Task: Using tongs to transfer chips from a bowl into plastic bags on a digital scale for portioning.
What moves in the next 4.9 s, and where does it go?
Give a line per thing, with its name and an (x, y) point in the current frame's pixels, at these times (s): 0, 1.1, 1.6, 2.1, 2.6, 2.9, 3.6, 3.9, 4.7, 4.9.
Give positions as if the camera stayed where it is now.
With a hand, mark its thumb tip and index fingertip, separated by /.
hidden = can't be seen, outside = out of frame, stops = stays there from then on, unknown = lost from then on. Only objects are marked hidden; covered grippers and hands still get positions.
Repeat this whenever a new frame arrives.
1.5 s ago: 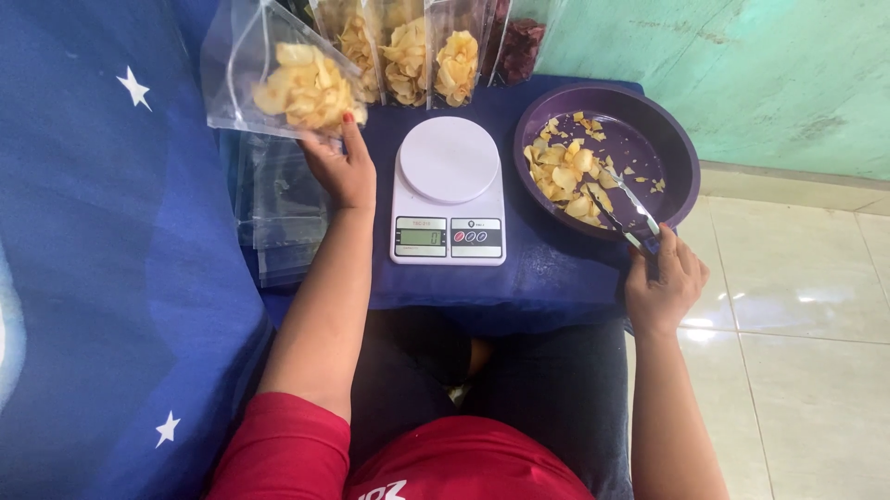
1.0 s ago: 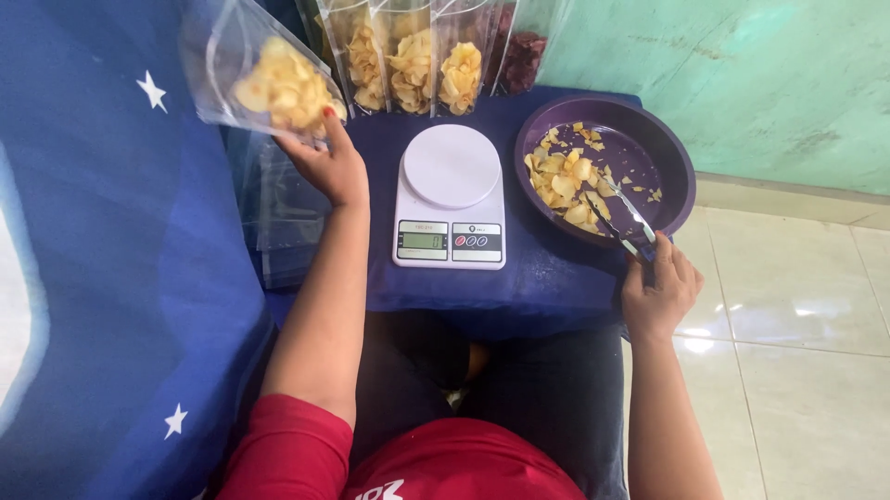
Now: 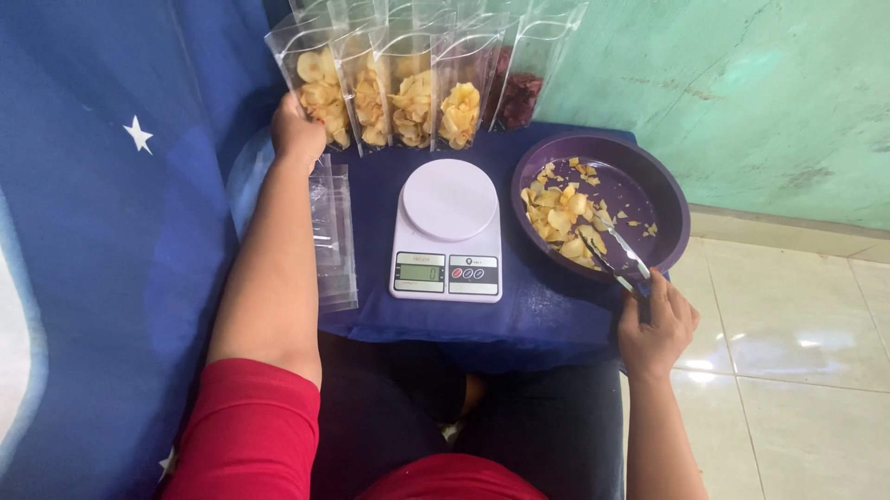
clear bag of yellow chips: (410, 90) (410, 90) (410, 90) (410, 90) (413, 93) (402, 105) (390, 144) (405, 158) (439, 188) (437, 188)
left hand: (320, 126)/(313, 89) (295, 111)/(279, 90) (381, 145)/(370, 125) (403, 111)/(381, 100) (402, 106)/(384, 105) (391, 121)/(382, 126) (420, 203)/(377, 119) (440, 216)/(385, 132) (448, 238)/(416, 157) (447, 233)/(413, 158)
right hand: (633, 294)/(650, 273) (633, 292)/(651, 273) (630, 290)/(651, 272) (631, 290)/(651, 273) (630, 290)/(651, 272) (630, 290)/(651, 272) (629, 288)/(651, 272) (627, 290)/(650, 271) (677, 251)/(660, 241) (673, 251)/(657, 245)

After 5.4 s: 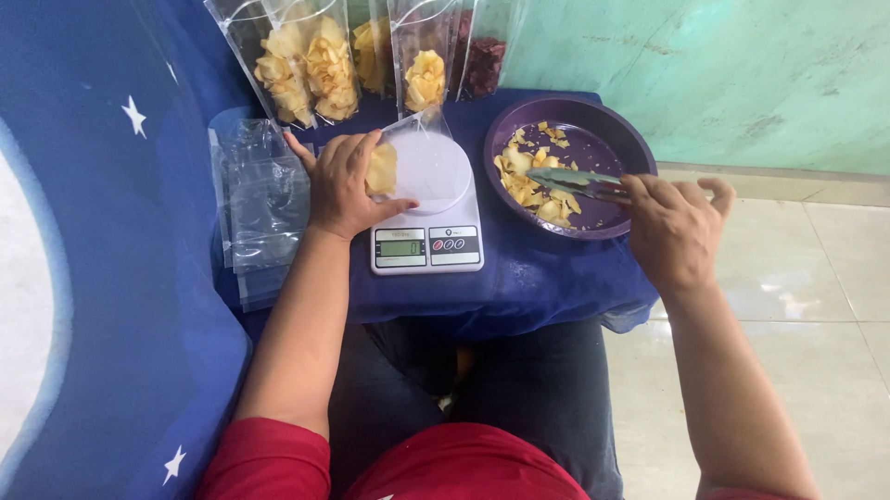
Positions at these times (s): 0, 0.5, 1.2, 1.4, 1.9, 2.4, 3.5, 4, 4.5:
metal tongs: (581, 183) (508, 161) (542, 147) (566, 167) (617, 207) (612, 217) (511, 146) (436, 143) (510, 115)
clear bag of yellow chips: (400, 158) (400, 158) (335, 128) (353, 136) (393, 149) (397, 150) (397, 156) (399, 156) (313, 124)
left hand: (421, 201)/(378, 132) (421, 202)/(380, 134) (374, 191)/(305, 113) (388, 194)/(324, 119) (408, 198)/(366, 127) (411, 200)/(370, 129) (416, 200)/(368, 128) (414, 201)/(367, 129) (342, 167)/(291, 119)
right hand: (637, 189)/(622, 182) (555, 149)/(545, 150) (591, 162)/(586, 142) (608, 184)/(603, 164) (658, 221)/(646, 203) (665, 224)/(646, 218) (570, 143)/(559, 136) (468, 118)/(463, 118) (556, 123)/(568, 116)

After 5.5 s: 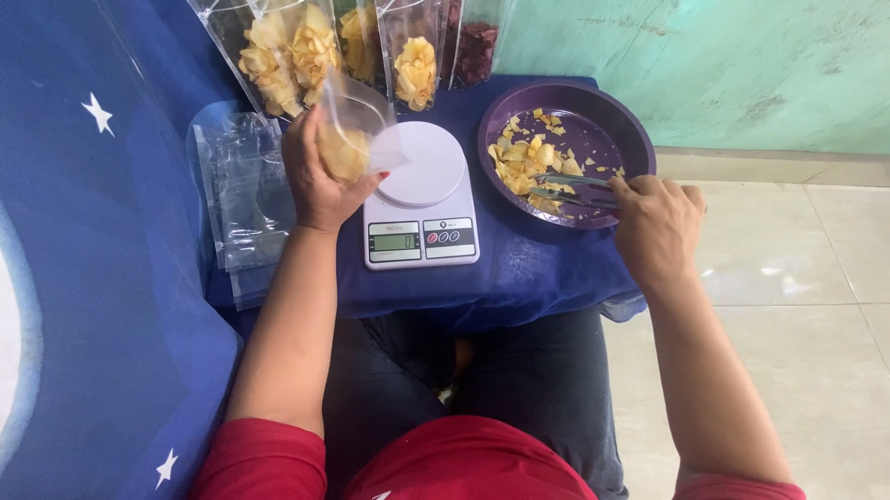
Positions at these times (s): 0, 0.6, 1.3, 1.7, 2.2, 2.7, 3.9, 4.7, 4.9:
metal tongs: (578, 192) (567, 188) (567, 125) (472, 111) (438, 85) (524, 221) (521, 232) stops
clear bag of yellow chips: (353, 132) (361, 128) (379, 130) (375, 127) (322, 116) (302, 121) (330, 91) (407, 96) (407, 96)
left hand: (390, 169)/(314, 107) (399, 172)/(320, 104) (405, 179)/(339, 114) (405, 175)/(334, 113) (374, 161)/(295, 112) (316, 130)/(283, 96) (324, 135)/(328, 123) (366, 156)/(343, 123) (349, 156)/(352, 133)
right hand: (624, 193)/(611, 186) (605, 198)/(597, 187) (603, 151)/(619, 153) (521, 141)/(521, 115) (484, 128)/(486, 86) (554, 245)/(556, 217) (545, 250)/(554, 226) stops

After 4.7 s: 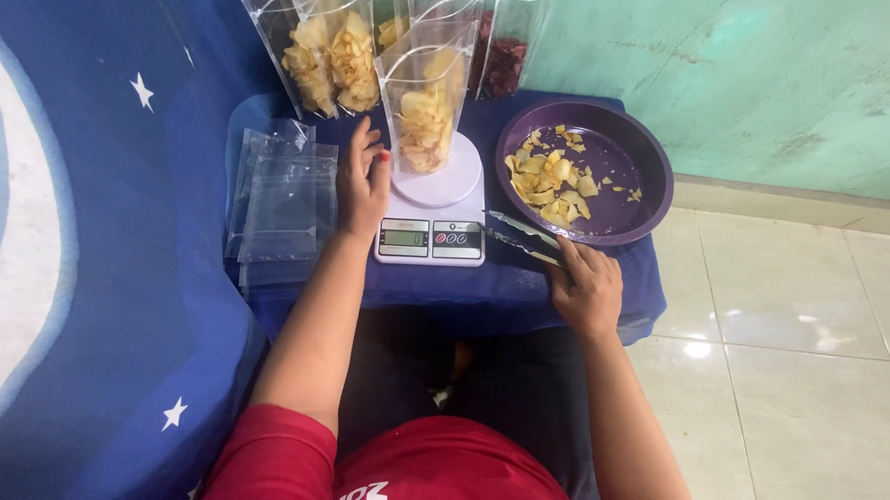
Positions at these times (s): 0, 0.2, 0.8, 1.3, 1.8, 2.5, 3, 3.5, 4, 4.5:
clear bag of yellow chips: (426, 101) (426, 101) (426, 101) (426, 99) (428, 99) (322, 63) (378, 53) (391, 57) stops
left hand: (383, 154)/(365, 120) (366, 151)/(373, 131) (397, 159)/(385, 143) (405, 163)/(393, 157) (405, 157)/(402, 149) (301, 119)/(303, 114) (354, 107)/(357, 104) (373, 103)/(373, 98) stops

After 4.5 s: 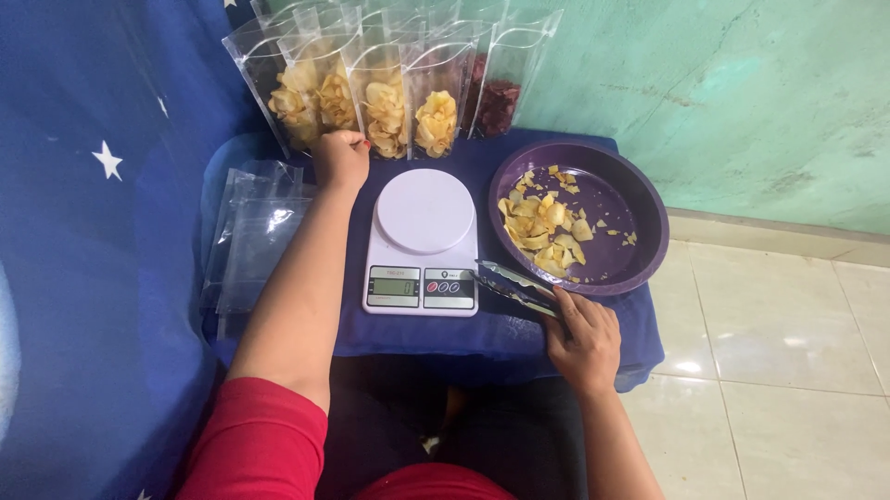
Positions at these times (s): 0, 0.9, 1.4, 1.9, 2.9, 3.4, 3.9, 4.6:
metal tongs: (519, 287) (527, 295) (604, 225) (629, 264) (575, 191) (600, 215) (584, 240) (606, 278)
left hand: (365, 143)/(364, 138) (355, 170)/(353, 161) (363, 175)/(364, 171) stops
right hand: (547, 312)/(555, 288) (556, 318)/(565, 297) (630, 264)/(638, 240) (655, 290)/(652, 262) (591, 215)/(599, 210) (630, 242)/(627, 225) (611, 265)/(614, 255) (635, 285)/(631, 297)

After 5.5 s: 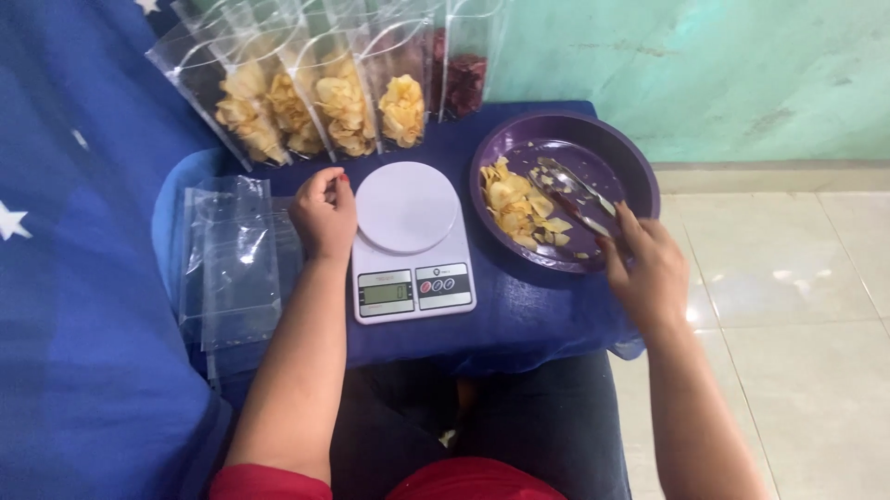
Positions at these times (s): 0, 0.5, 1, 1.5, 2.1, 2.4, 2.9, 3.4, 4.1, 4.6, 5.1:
metal tongs: (577, 199) (578, 225) (589, 229) (587, 228) (585, 230) (585, 231) (584, 229) (584, 230) (578, 235) stops
clear bag of yellow chips: hidden hidden hidden hidden hidden hidden hidden hidden (313, 3) (318, 6) outside
left hand: (338, 177)/(341, 172) (339, 173)/(339, 156) (333, 170)/(342, 149) (335, 168)/(340, 144) (336, 167)/(333, 140) (340, 166)/(335, 140) (331, 166)/(329, 142) (247, 94)/(228, 76) outside outside outside
right hand: (601, 241)/(619, 207) (595, 259)/(622, 232) (601, 266)/(626, 241) (598, 267)/(623, 241) (599, 268)/(623, 240) (598, 267)/(624, 240) (599, 269)/(623, 241) stops

